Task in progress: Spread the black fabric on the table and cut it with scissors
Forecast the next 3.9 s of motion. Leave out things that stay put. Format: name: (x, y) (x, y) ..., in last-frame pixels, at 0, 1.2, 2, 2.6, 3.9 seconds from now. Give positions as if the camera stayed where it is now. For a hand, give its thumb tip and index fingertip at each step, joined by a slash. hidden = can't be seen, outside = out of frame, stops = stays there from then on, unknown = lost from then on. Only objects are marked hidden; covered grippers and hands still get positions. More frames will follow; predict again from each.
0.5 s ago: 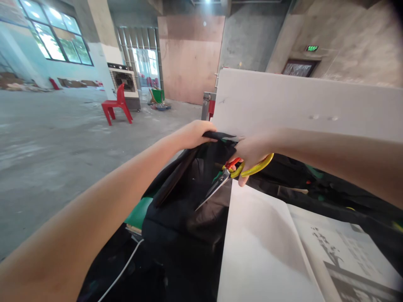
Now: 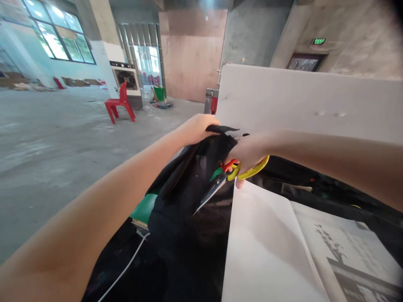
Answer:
scissors with red and yellow handles: (228, 175) (209, 206) (197, 246) (206, 256) (214, 268)
black fabric: (189, 201) (190, 194) (182, 194) (179, 208) (156, 217)
left hand: (223, 132)/(217, 135) (215, 106)/(210, 110) (203, 93)/(202, 95) (199, 109)/(194, 108) (167, 97)/(160, 95)
right hand: (240, 182)/(232, 170) (227, 216)/(220, 196) (221, 234)/(216, 238) (223, 262)/(223, 234) (232, 280)/(230, 249)

